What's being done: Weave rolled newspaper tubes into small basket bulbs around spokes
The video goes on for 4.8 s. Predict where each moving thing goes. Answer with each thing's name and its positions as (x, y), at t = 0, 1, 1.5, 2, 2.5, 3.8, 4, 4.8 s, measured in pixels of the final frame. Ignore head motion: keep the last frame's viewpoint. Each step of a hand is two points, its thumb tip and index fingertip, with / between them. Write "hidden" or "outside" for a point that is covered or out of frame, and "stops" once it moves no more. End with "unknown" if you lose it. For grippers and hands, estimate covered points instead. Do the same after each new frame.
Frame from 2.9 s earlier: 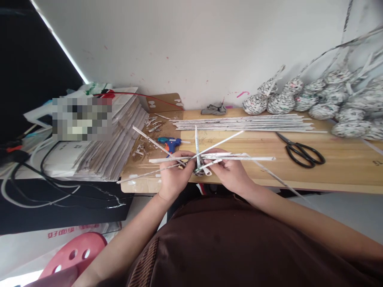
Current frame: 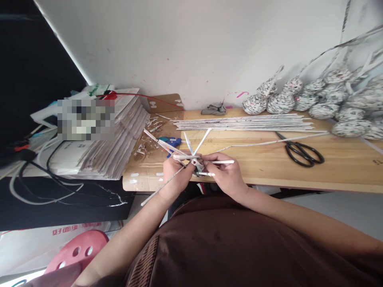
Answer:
left hand: (198, 161)/(200, 157) (197, 161)/(195, 158) (192, 163)/(193, 157) (192, 161)/(194, 158) (199, 161)/(199, 157) (192, 161)/(188, 162) (192, 162)/(188, 163) (194, 159)/(195, 160)
right hand: (203, 161)/(202, 160) (202, 159)/(200, 159) (201, 158)/(200, 159) (201, 159)/(201, 160) (200, 160)/(199, 162) (205, 155)/(200, 154) (198, 164)/(199, 159) (202, 141)/(205, 153)

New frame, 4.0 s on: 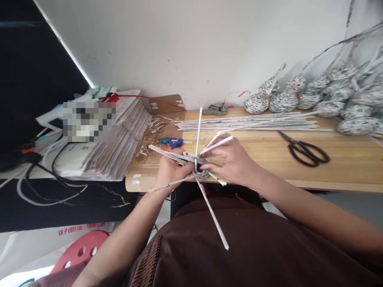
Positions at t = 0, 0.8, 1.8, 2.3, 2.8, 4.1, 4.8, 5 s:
woven newspaper bulb with spokes: (201, 170) (205, 167) stops
left hand: (194, 163)/(190, 164) (197, 159)/(197, 160) (201, 161)/(200, 165) (201, 162)/(205, 162) (200, 162)/(206, 161) (206, 162)/(203, 158) (205, 162)/(201, 162) (204, 162)/(202, 166)
right hand: (201, 165)/(202, 159) (204, 142)/(207, 153) (211, 163)/(208, 159) (211, 160)/(208, 159) (206, 158)/(207, 159) (209, 164)/(208, 163) (210, 166)/(214, 166) (206, 161)/(206, 156)

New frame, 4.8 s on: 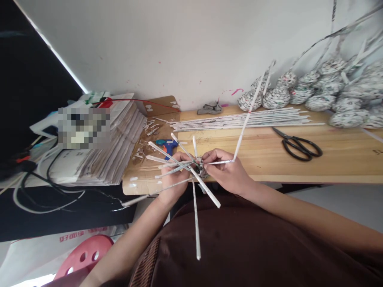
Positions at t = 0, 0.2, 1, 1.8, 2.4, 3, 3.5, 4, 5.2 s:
woven newspaper bulb with spokes: (199, 168) (200, 169) (197, 170) (193, 169) (193, 167) (193, 169) (189, 170) stops
left hand: (198, 162)/(194, 163) (197, 163)/(195, 166) (200, 167)/(195, 166) (183, 161)/(186, 158) (183, 162)/(188, 158) (186, 161)/(189, 159) (185, 163)/(187, 161) (178, 169)/(185, 166) (188, 164)/(185, 166)
right hand: (203, 166)/(207, 166) (198, 161)/(199, 157) (202, 167)/(204, 167) (193, 156)/(197, 159) (191, 152)/(198, 154) (192, 160)/(192, 157) (194, 160)/(190, 158) (193, 160)/(189, 158) (191, 164)/(196, 163)

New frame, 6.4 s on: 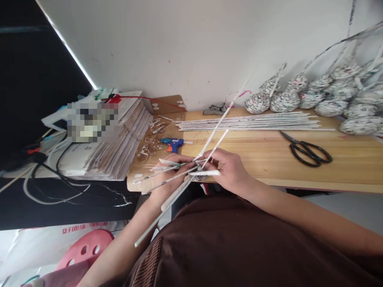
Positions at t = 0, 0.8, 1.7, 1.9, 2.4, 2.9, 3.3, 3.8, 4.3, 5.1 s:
woven newspaper bulb with spokes: (199, 171) (200, 173) (173, 165) (168, 167) (159, 168) (155, 173) (167, 177) (170, 181) (171, 183) (162, 191)
blue hot glue gun: (174, 143) (174, 143) (174, 143) (174, 143) (170, 144) (184, 134) (207, 155) (205, 160) (202, 163) (200, 157)
left hand: (193, 162)/(193, 161) (191, 161)/(191, 160) (160, 156)/(157, 156) (155, 158)/(151, 158) (142, 159)/(140, 158) (138, 166)/(137, 163) (153, 167)/(151, 164) (158, 170)/(155, 165) (161, 172)/(158, 167) (146, 177)/(144, 172)
right hand: (203, 163)/(199, 162) (202, 164)/(201, 164) (229, 148)/(226, 151) (213, 142)/(211, 145) (168, 150)/(185, 156) (183, 149)/(187, 141) (209, 168)/(202, 174) (205, 173)/(199, 177) (207, 175)/(208, 185) (196, 166)/(197, 169)

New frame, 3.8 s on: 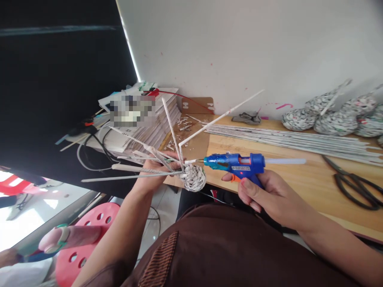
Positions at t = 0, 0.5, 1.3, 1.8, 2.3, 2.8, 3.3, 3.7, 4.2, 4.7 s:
woven newspaper bulb with spokes: (193, 178) (194, 179) (185, 185) (172, 175) (187, 173) (201, 172) (203, 171) (197, 165) (200, 162) (202, 162)
blue hot glue gun: (241, 166) (234, 168) (230, 162) (202, 141) (195, 142) stops
left hand: (185, 164)/(181, 159) (187, 166)/(184, 161) (174, 168)/(172, 163) (158, 164)/(155, 157) unknown
right hand: (238, 179)/(226, 182) (238, 181)/(233, 192) (226, 170)/(223, 174) (206, 136)/(196, 152) (205, 150)/(207, 156) (214, 158)/(213, 163) (233, 138)/(231, 137) (220, 136)/(221, 137) stops

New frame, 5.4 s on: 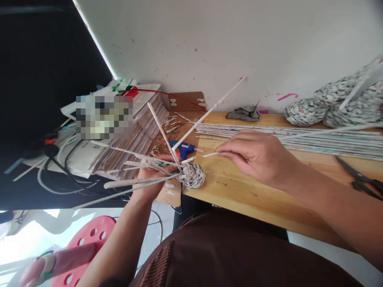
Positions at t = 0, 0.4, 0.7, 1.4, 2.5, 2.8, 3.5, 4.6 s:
woven newspaper bulb with spokes: (192, 175) (197, 180) (197, 182) (197, 185) (199, 188) (201, 186) (199, 187) (212, 202)
rolled newspaper tube: (293, 137) (300, 139) (301, 141) (295, 158) (301, 162) (306, 164) (308, 162) (331, 177)
left hand: (180, 164)/(177, 161) (187, 166)/(181, 163) (188, 170)/(184, 166) (189, 173)/(188, 171) (192, 173)/(195, 176) (193, 175)/(196, 179) (189, 174)/(191, 173) (203, 181)/(202, 177)
right hand: (222, 153)/(214, 157) (223, 158)/(216, 163) (224, 161)/(217, 164) (213, 170)/(214, 175) (208, 174)/(204, 179) (213, 174)/(210, 182) (226, 185)/(221, 186) (218, 188)/(221, 192)

